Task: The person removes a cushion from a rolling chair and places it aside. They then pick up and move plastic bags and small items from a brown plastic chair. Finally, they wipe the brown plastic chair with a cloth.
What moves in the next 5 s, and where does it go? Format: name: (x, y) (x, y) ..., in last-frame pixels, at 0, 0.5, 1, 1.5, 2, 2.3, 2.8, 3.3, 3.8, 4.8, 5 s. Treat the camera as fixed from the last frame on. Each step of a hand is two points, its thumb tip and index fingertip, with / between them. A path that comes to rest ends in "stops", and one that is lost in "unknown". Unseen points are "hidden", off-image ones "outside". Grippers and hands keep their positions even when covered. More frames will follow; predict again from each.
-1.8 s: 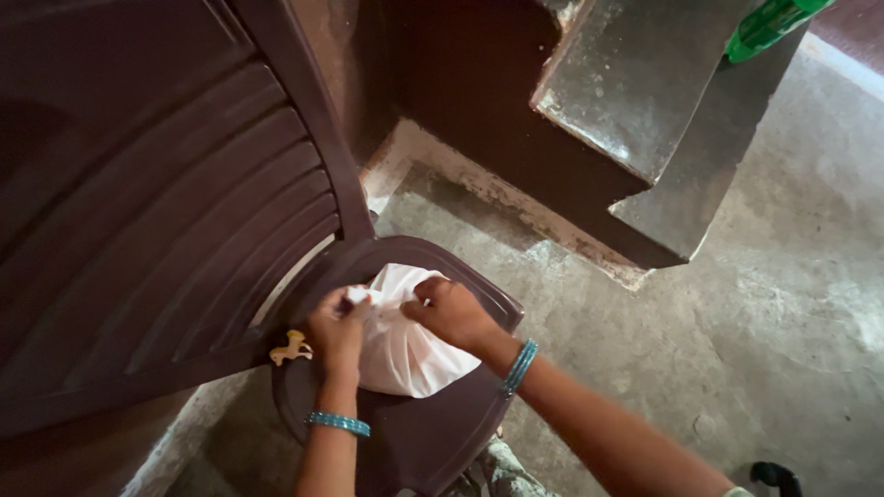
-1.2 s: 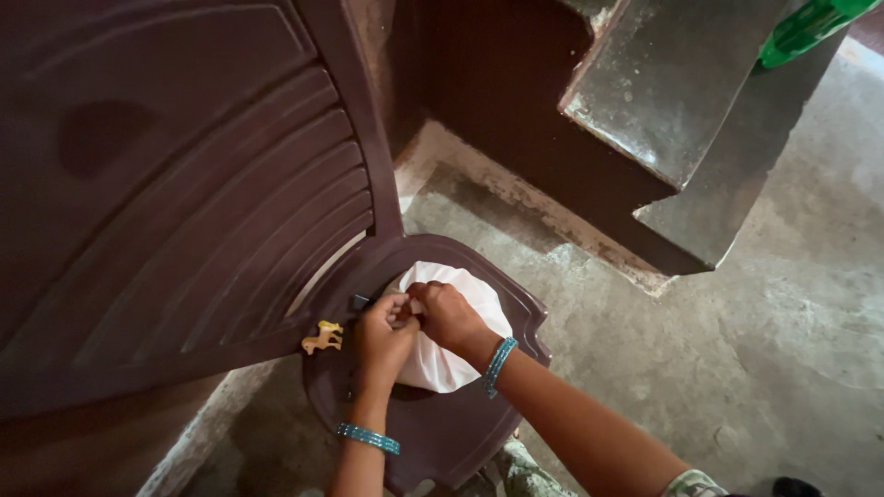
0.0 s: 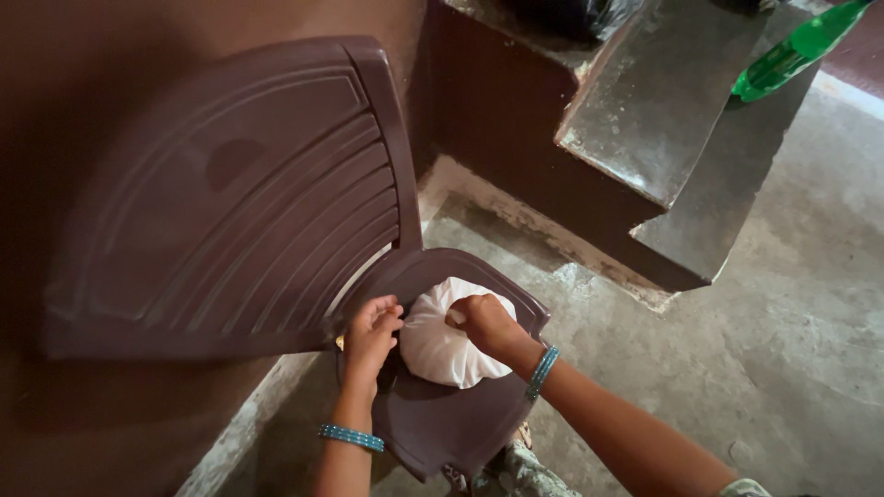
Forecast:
white plastic bag: (450, 334) (516, 312) (560, 161) (620, 64) outside (643, 5) (636, 76) stops
left hand: (397, 309)/(396, 301) (429, 289)/(428, 282) (442, 210)/(443, 208) (513, 153)/(512, 152) (542, 111)/(540, 109) (543, 112)/(541, 112) (546, 113)/(543, 114) (451, 181)/(449, 181) (386, 276)/(389, 272) (413, 308)/(400, 301) (420, 300)/(401, 286)
right hand: (454, 321)/(450, 318) (497, 293)/(488, 292) (548, 182)/(543, 181) (588, 119)/(579, 121) (607, 66)/(602, 65) (620, 70)/(616, 70) (603, 102)/(605, 91) (520, 161)/(514, 153) (471, 248)/(461, 240) (439, 272)/(429, 262) (438, 263)/(429, 236)

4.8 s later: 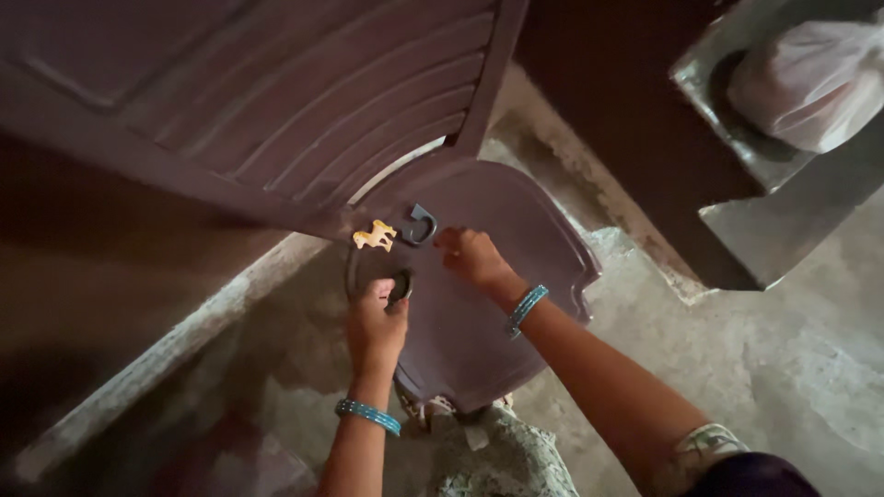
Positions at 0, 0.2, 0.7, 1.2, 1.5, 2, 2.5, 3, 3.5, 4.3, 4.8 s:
small yellow toy horse: (374, 236) (374, 236) (374, 236) (374, 236) (374, 236) (374, 236) (374, 236) (374, 236) (374, 236) (335, 233) (361, 245)
black C-shaped plastic clip: (421, 225) (421, 225) (434, 186) (441, 197) (459, 201) (478, 215) (472, 233) (427, 255) (372, 277) (294, 293) (305, 302)
black C-shaped plastic clip: (401, 286) (401, 286) (401, 286) (418, 274) (413, 278) (396, 275) (391, 270) (388, 279) (369, 290) (327, 296) (335, 298)
left hand: (405, 297)/(392, 283) (416, 290)/(397, 268) (434, 285)/(397, 248) (428, 291)/(397, 251) (421, 292)/(400, 254) (408, 290)/(388, 258) (385, 273)/(395, 253) (381, 271)/(385, 262) (364, 281)/(372, 281) (316, 288)/(327, 286) (325, 291)/(339, 290)
right hand: (447, 257)/(438, 241) (448, 245)/(445, 210) (428, 232)/(446, 171) (434, 220)/(458, 186) (451, 213)/(458, 192) (475, 229)/(462, 212) (473, 240)/(473, 224) (434, 259)/(424, 241) (396, 270)/(389, 248) (380, 242)/(369, 203) (385, 259)/(400, 230)

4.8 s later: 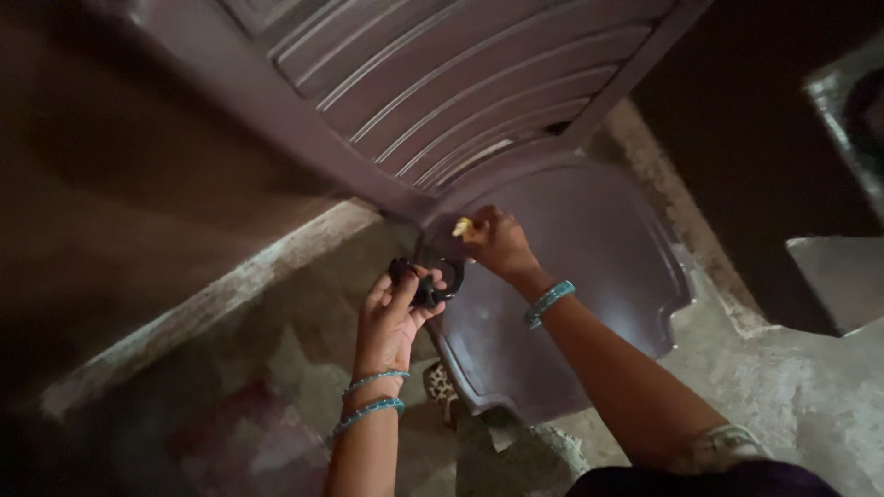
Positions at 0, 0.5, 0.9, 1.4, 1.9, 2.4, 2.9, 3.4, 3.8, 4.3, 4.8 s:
small yellow toy horse: (466, 228) (640, 269) outside outside hidden hidden hidden hidden hidden hidden hidden
black C-shaped plastic clip: (445, 279) (520, 276) (632, 245) (872, 207) outside outside outside outside outside outside outside
black C-shaped plastic clip: (410, 282) (474, 288) (574, 242) (644, 187) outside outside outside outside outside outside outside
left hand: (411, 272)/(422, 273) (472, 272)/(484, 271) (579, 224)/(593, 217) (674, 161)/(673, 170) outside outside outside outside outside outside outside
right hand: (460, 247)/(476, 219) (560, 253)/(561, 242) (666, 234)/(650, 213) outside outside unknown

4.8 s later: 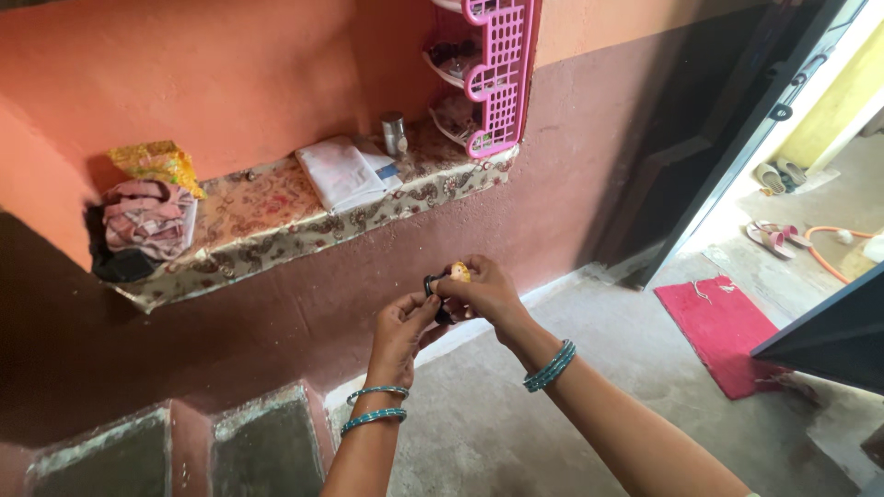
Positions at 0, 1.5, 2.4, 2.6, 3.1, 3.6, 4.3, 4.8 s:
small yellow toy horse: (459, 273) (398, 144) (364, 140) (363, 148) (372, 159) (381, 160) (383, 154) (382, 163)
black C-shaped plastic clip: (445, 295) (387, 124) (348, 129) (350, 132) (365, 163) (362, 168) (366, 163) (364, 158)
black C-shaped plastic clip: (435, 300) (383, 131) (342, 135) (347, 139) (356, 167) (351, 170) (358, 165) (356, 161)
left hand: (434, 297)/(442, 300) (379, 153)/(389, 158) (347, 160)/(353, 157) (351, 159)/(359, 163) (362, 186)/(360, 189) (358, 191)/(348, 192) (376, 198)/(351, 180) (363, 194)/(345, 177)
right hand: (438, 284)/(448, 276) (395, 168)/(384, 135) (360, 162)/(355, 132) (359, 168)/(358, 142) (371, 179)/(370, 151) (382, 176)/(388, 164) (385, 167)/(388, 160) (388, 178)/(385, 165)

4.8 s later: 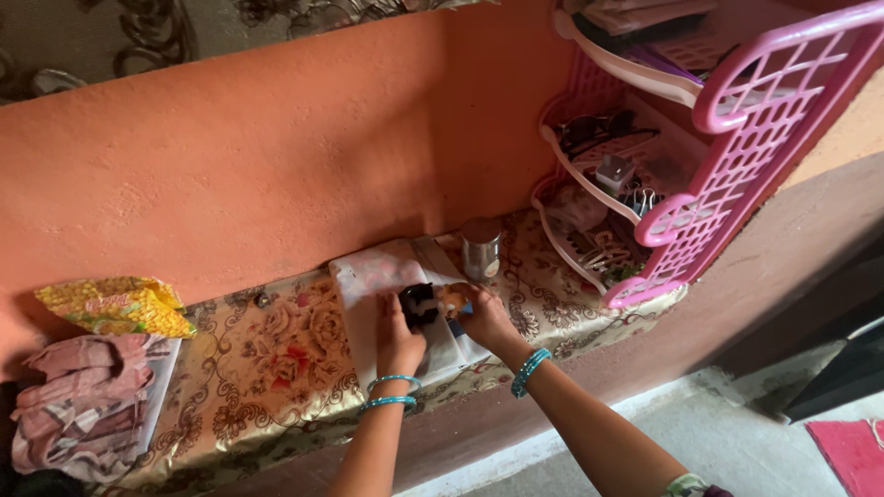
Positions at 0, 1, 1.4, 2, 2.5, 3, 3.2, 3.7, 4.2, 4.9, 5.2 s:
small yellow toy horse: (452, 300) (416, 307) (416, 307) (416, 307) (416, 307) (416, 307) (416, 307) (416, 307) (416, 307) hidden hidden
black C-shaped plastic clip: (424, 304) (382, 305) (382, 305) (382, 305) (382, 305) (382, 305) (382, 305) (382, 305) (382, 305) hidden hidden
black C-shaped plastic clip: (410, 306) (363, 309) (363, 309) (363, 309) (363, 309) (363, 309) (363, 309) (363, 309) (363, 309) hidden hidden
pink striped cloth: (86, 403) (86, 403) (86, 403) (111, 358) (31, 350) outside outside outside outside hidden hidden
left hand: (413, 327)/(391, 290) (232, 379)/(216, 369) (147, 366)/(133, 357) (150, 360)/(145, 351) (74, 343)/(46, 343) (77, 350)/(50, 351) (151, 400)/(140, 392) outside outside unknown
right hand: (457, 314)/(455, 286) (343, 349)/(304, 329) (260, 336)/(217, 324) (253, 310)/(227, 290) (254, 325)/(232, 304) (186, 352)/(181, 279) (218, 400)/(213, 363) outside/(349, 492) outside unknown

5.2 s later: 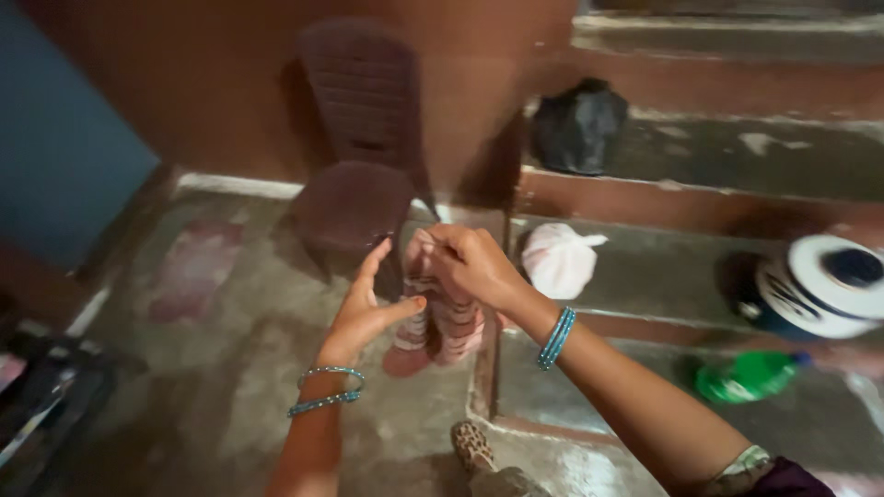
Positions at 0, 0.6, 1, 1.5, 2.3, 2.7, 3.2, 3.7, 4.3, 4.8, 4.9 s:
pink striped cloth: (435, 311) (299, 232) (250, 175) (273, 145) (349, 139) (373, 136) (330, 156) (348, 115) (405, 131) (422, 145) (430, 160)
left hand: (421, 305)/(388, 243) (280, 225)/(273, 211) (238, 154)/(233, 139) (237, 130)/(248, 132) (281, 124)/(293, 130) (321, 117)/(335, 129) (359, 117)/(375, 138) (360, 118)/(372, 133) (369, 133)/(378, 109) (364, 136)/(374, 105) (363, 137)/(373, 104)
right hand: (427, 251)/(421, 247) (305, 182)/(315, 142) (264, 184)/(237, 126) (289, 141)/(288, 99) (365, 132)/(382, 107) (388, 136)/(404, 112) (338, 166)/(336, 160) (344, 146)/(349, 109) (412, 155)/(426, 110) (417, 168)/(435, 136) (426, 176)/(452, 155)

